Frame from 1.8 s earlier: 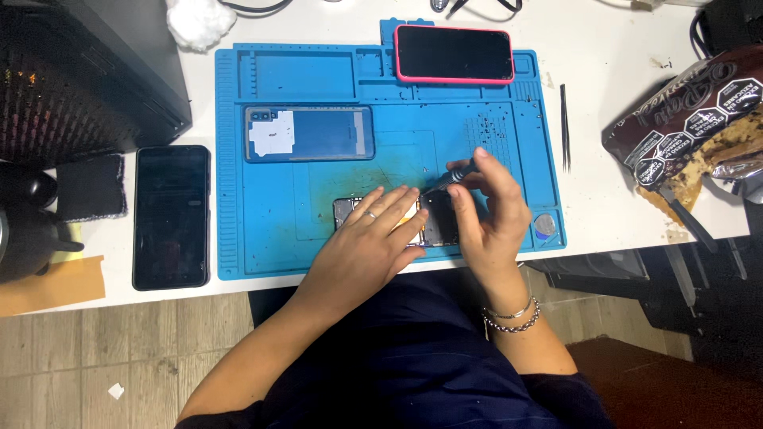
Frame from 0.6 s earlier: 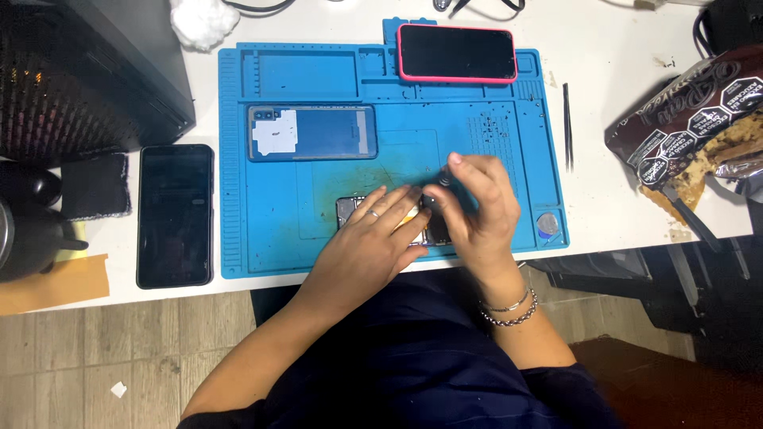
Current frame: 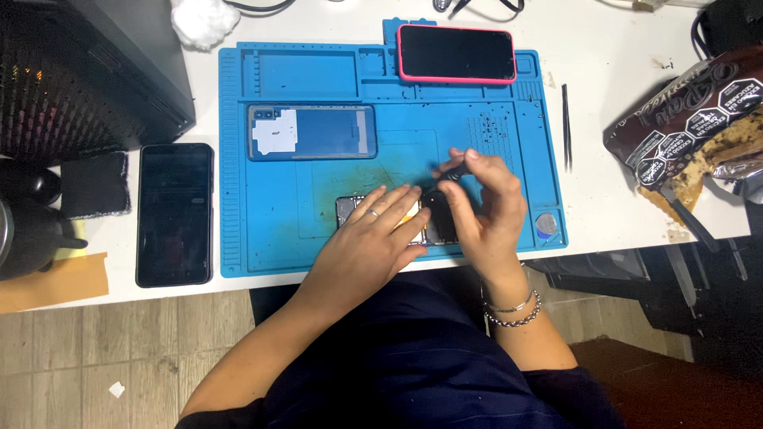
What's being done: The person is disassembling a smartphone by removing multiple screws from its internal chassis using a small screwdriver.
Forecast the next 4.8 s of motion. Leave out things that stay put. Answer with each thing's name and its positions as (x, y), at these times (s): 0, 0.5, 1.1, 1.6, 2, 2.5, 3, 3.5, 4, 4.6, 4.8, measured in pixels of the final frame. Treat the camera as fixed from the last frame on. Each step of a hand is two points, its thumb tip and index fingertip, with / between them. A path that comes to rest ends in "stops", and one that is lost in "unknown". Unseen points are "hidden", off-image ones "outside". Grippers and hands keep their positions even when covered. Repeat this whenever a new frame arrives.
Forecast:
small dark precision screwdriver: (451, 175) (453, 174) (456, 172) (453, 177) (455, 177) (458, 175) (456, 178) (453, 180) (478, 173) (531, 176) (529, 176)
left hand: (422, 250)/(428, 214) (423, 250)/(428, 214) (422, 251)/(428, 214) (425, 250)/(429, 214) (423, 250)/(429, 214) (424, 249)/(430, 215) (424, 250)/(428, 216) (424, 251)/(429, 217) (429, 251)/(432, 215) (432, 174)/(434, 180) (432, 181)/(443, 185)
right hand: (446, 181)/(464, 155) (438, 184)/(465, 153) (441, 182)/(476, 149) (446, 183)/(468, 152) (444, 185)/(470, 155) (446, 184)/(475, 149) (445, 188)/(472, 155) (440, 192)/(467, 164) (459, 183)/(497, 150) (518, 181)/(581, 151) (517, 179)/(580, 150)

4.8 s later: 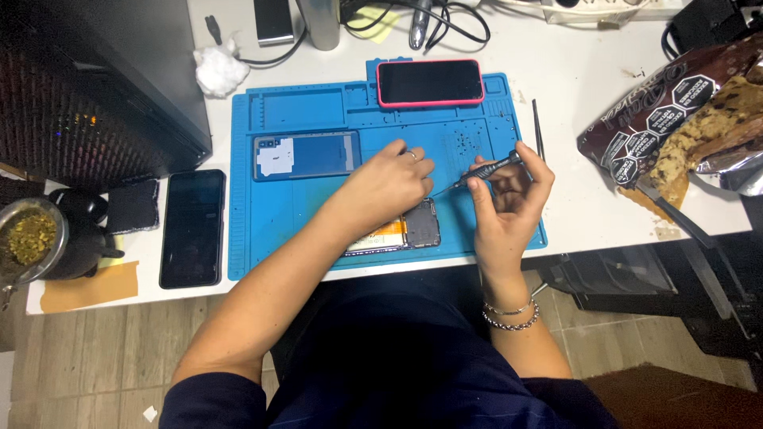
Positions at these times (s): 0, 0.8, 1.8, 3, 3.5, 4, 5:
left hand: (409, 188)/(418, 190) (419, 187)/(423, 187) (426, 197)/(428, 199) (434, 193)/(429, 194) (432, 194)/(427, 195) stops

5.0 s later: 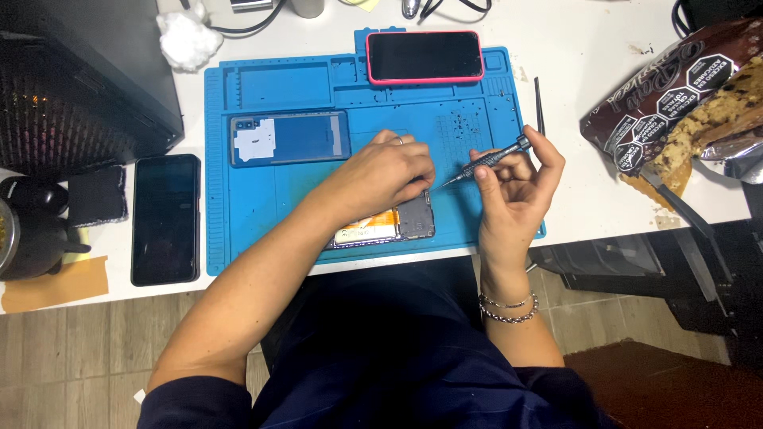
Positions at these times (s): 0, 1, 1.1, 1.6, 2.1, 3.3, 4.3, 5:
small dark precision screwdriver: (485, 162) (473, 159) (471, 158) (469, 156) (463, 160) (448, 167) stops
right hand: (481, 164)/(531, 133) (470, 163)/(513, 131) (468, 162)/(512, 130) (466, 163)/(505, 129) (459, 166)/(495, 132) (446, 174)/(459, 142) (443, 175)/(460, 149) (444, 172)/(463, 147)

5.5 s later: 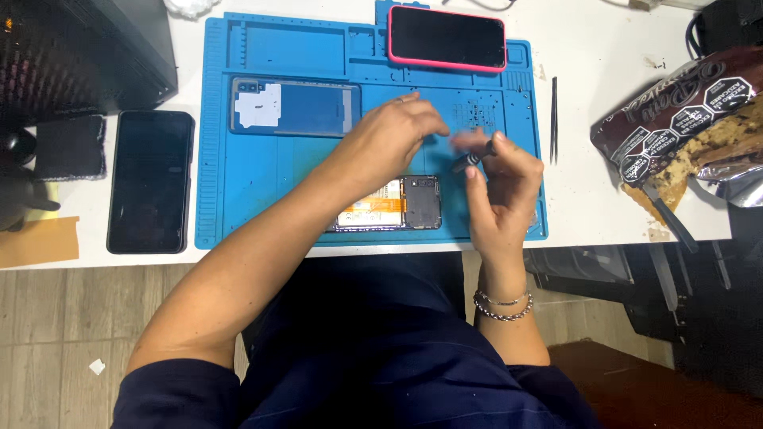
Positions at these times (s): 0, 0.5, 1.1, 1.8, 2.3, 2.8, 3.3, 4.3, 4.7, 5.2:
small dark precision screwdriver: (472, 158) (479, 153) (479, 154) (482, 153) (483, 153) (483, 153) (485, 154) (488, 159) stops
left hand: (423, 131)/(444, 136) (407, 129)/(420, 129) (407, 144)/(412, 146) (428, 145)/(429, 148) (426, 146)/(430, 147) (424, 139)/(440, 131) (409, 181)/(436, 177) (413, 211)/(425, 212) (415, 215)/(432, 209) (418, 215)/(422, 213)
right hand: (467, 163)/(493, 136) (461, 160)/(504, 131) (468, 164)/(501, 133) (475, 160)/(520, 127) (477, 160)/(521, 130) (476, 161)/(520, 131) (476, 161)/(515, 126) (477, 166)/(520, 133) stops

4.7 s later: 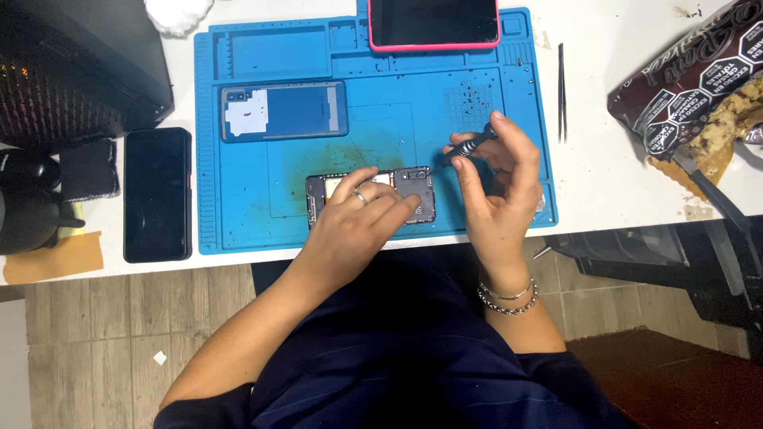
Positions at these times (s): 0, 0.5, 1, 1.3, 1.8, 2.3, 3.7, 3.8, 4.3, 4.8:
left hand: (400, 211)/(416, 203) (403, 210)/(408, 208) (404, 206)/(405, 210) (399, 209)/(403, 210) (403, 211)/(406, 209) (397, 212)/(404, 209) (401, 204)/(401, 206) (403, 204)/(403, 206) (394, 213)/(400, 208) (395, 216)/(401, 213)

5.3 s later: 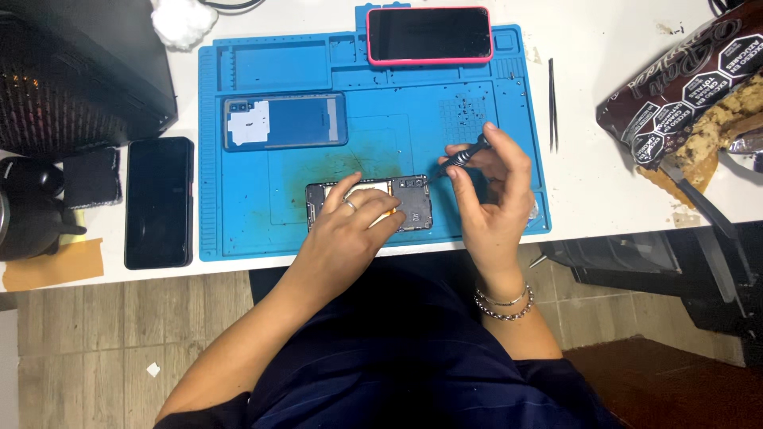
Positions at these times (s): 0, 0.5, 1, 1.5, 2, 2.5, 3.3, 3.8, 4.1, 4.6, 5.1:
small dark precision screwdriver: (461, 157) (432, 181) (426, 179) (425, 180) (423, 182) (423, 185) (421, 188) (413, 197) stops
right hand: (451, 166)/(487, 127) (426, 192)/(456, 143) (422, 189)/(448, 142) (422, 191)/(446, 144) (420, 192)/(440, 150) (417, 198)/(437, 158) (415, 197)/(430, 159) (411, 204)/(416, 176) (411, 203)/(414, 177) (403, 211)/(422, 176) (408, 206)/(418, 178)

